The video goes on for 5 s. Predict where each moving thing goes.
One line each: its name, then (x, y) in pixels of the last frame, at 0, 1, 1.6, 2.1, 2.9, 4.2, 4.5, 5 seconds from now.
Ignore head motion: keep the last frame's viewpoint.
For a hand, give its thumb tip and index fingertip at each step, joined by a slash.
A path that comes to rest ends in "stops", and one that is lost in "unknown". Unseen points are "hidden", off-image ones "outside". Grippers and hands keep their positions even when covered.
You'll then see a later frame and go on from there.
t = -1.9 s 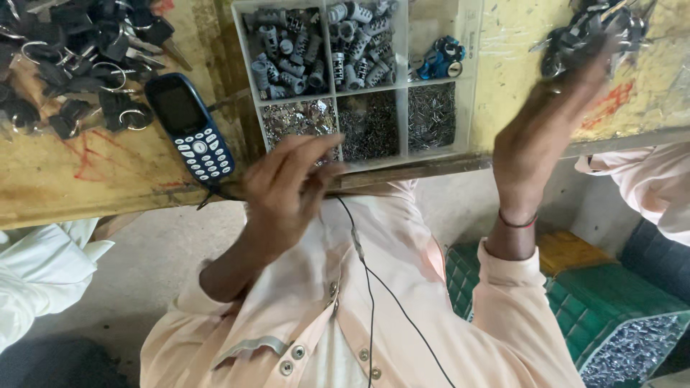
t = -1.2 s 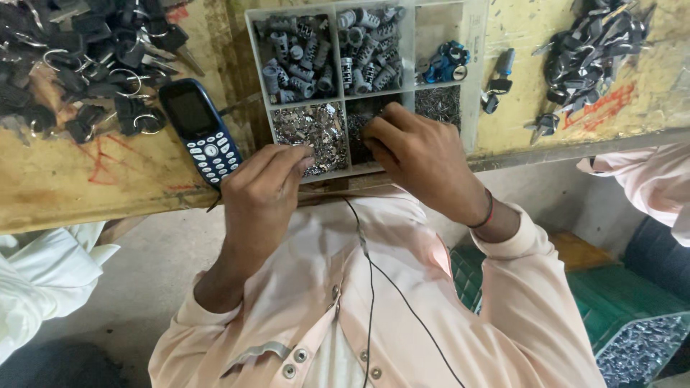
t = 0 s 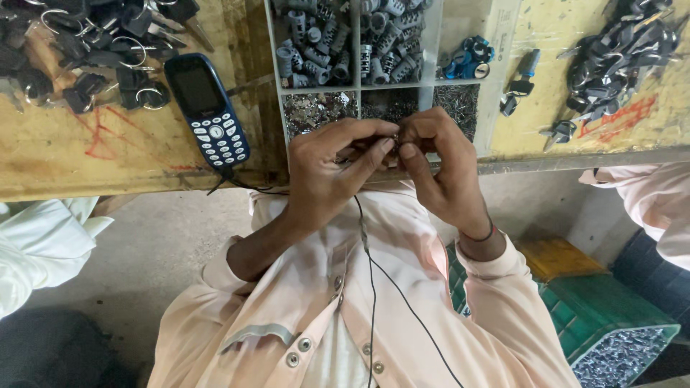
grey lock cylinder: hidden hidden hidden hidden hidden hidden (389, 148) (388, 166)
left hand: (387, 143)/(390, 129) (399, 159)/(411, 144) (383, 156)/(382, 154) (402, 155)/(400, 150) (408, 158)/(408, 149) (376, 171)/(379, 168) (369, 164)/(375, 160) (374, 173)/(364, 173)
right hand: (407, 143)/(407, 134) (415, 151)/(426, 139) (439, 136)/(447, 130) (466, 130)/(477, 124) (419, 166)/(432, 153) (410, 54)/(426, 30) (390, 158)/(399, 133) (403, 160)/(391, 149)

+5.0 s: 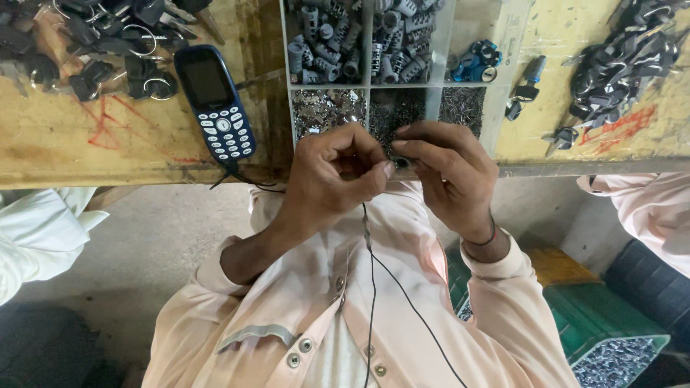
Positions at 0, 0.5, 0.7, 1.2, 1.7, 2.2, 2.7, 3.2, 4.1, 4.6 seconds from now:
black key pair with blue-capped lock cylinder: (525, 93) (525, 93) (525, 93) (525, 93) (525, 93) (534, 90) (519, 169) (435, 178) hidden hidden
grey lock cylinder: (400, 162) (399, 156) (404, 150) (409, 170) (414, 163) (423, 159) (433, 171) (415, 186) hidden hidden
blue lock cap: hidden hidden hidden hidden (419, 163) (432, 161) (442, 171) (423, 186) hidden hidden
left hand: (386, 168)/(375, 168) (399, 161)/(392, 159) (401, 157)/(400, 147) (393, 175)/(410, 160) (415, 173)/(405, 169) (420, 163)/(435, 144) (432, 180)/(449, 155) (418, 190)/(415, 179) (349, 169)/(342, 146) (335, 161)/(326, 157)
right hand: (415, 157)/(405, 144) (417, 164)/(410, 148) (422, 162)/(416, 145) (479, 46)/(483, 41) (430, 167)/(439, 149) (532, 116)/(536, 108) (536, 154)/(530, 147) (453, 191)/(437, 158) (529, 95)/(504, 58) (398, 148)/(408, 137)

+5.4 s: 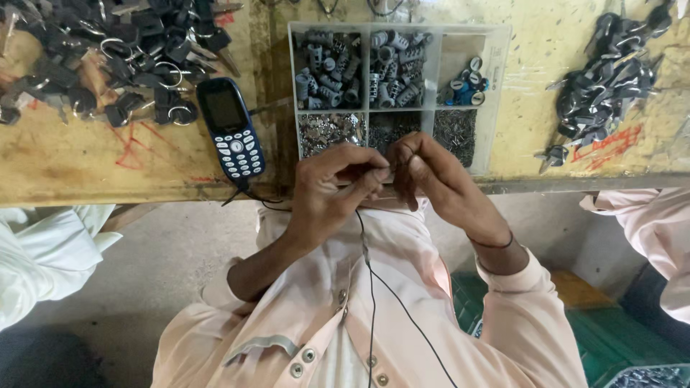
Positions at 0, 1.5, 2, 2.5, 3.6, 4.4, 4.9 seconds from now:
left hand: (382, 175)/(383, 165) (399, 183)/(399, 176) (412, 183)/(414, 177) (403, 195)/(407, 188) (392, 193)/(392, 183) (382, 200)/(386, 195) (365, 171)/(371, 169)
right hand: (413, 158)/(398, 161) (453, 158)/(460, 154) (422, 201)/(430, 194) (414, 205)/(420, 197) (402, 199)/(409, 189) (394, 207)/(404, 188) (395, 129)/(411, 103)

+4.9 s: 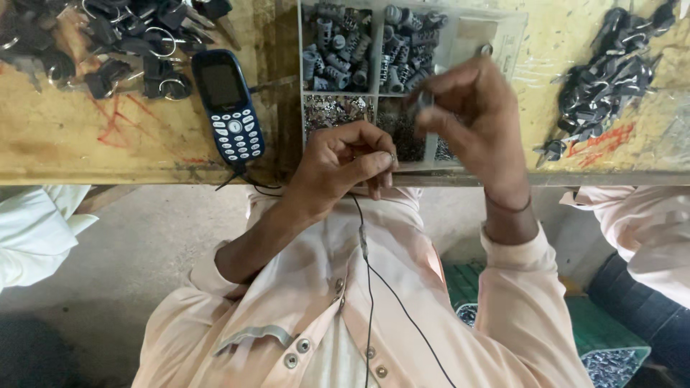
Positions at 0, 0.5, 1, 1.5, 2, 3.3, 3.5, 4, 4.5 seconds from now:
grey lock cylinder: (424, 102) (413, 165) (406, 150) (419, 169) (426, 159) (443, 153) (440, 150) (445, 165) hidden
blue lock cap: hidden hidden hidden hidden (451, 137) (411, 160) (409, 158) (423, 172) hidden
pair of black keys on a ring: hidden hidden hidden hidden hidden hidden (605, 86) (466, 173) (439, 177)
left hand: (384, 158)/(389, 157) (402, 174)/(393, 170) (400, 158)/(395, 153) (411, 176)/(418, 166) (405, 175)/(422, 164) (443, 160)/(454, 142) (445, 156)/(451, 138) (436, 171)/(455, 151) (431, 184)/(438, 169)
right hand: (419, 114)/(438, 87) (424, 160)/(418, 147) (422, 168)/(414, 139) (510, 58)/(515, 54) (471, 135)/(478, 122) (608, 84)/(623, 61) (618, 97)/(626, 83) (474, 170)/(483, 161) (451, 188)/(438, 161)

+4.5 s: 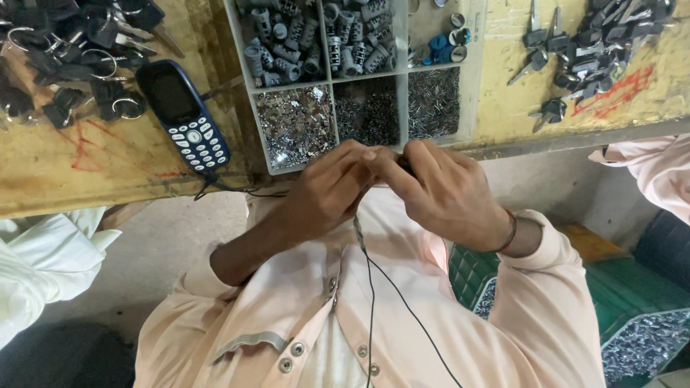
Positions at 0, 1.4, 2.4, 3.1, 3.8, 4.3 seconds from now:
pair of black keys on a ring: (403, 164) (502, 92) stops
left hand: (380, 177)/(379, 161) (279, 153)/(281, 140) (345, 146)/(347, 129) (353, 152)/(350, 130) (357, 150)/(357, 140) (356, 144)/(361, 140)
right hand: (408, 178)/(381, 152) (339, 140)/(341, 128) (372, 139)/(372, 139) (373, 147)/(376, 140) (428, 116)/(435, 109) (374, 146)/(383, 135)

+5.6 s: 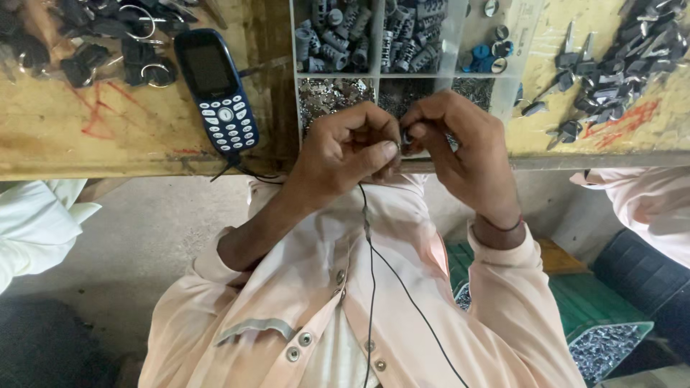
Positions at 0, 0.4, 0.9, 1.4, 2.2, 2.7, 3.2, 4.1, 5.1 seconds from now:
blue lock cap: (519, 94) (519, 94) (519, 94) (519, 94) (519, 94) (519, 94) (488, 102) (423, 119) (424, 125)
pair of black keys on a ring: (534, 108) (534, 108) (534, 108) (534, 108) (534, 108) (534, 108) (568, 125) (426, 152) (429, 146)
grey lock cylinder: (406, 136) (405, 146) (402, 137) (417, 167) (429, 149) (437, 175) (436, 169) hidden (409, 166)
blue lock cap: hidden hidden hidden hidden (436, 146) (444, 176) (445, 170) hidden (422, 167)
left hand: (389, 148)/(393, 145) (388, 155)/(384, 152) (396, 156)/(388, 141) (411, 174)/(415, 161) (415, 169)/(422, 157) (433, 179)/(445, 159) (433, 171)/(445, 154) (413, 174)/(423, 153) (418, 173)/(423, 145)
right hand: (420, 124)/(418, 119) (417, 143)/(407, 129) (418, 141)/(410, 128) (522, 7)/(528, 3) (445, 145)/(450, 136) (448, 178)/(448, 132) (589, 147)/(597, 124) (441, 169)/(462, 158) (446, 160)/(449, 147)

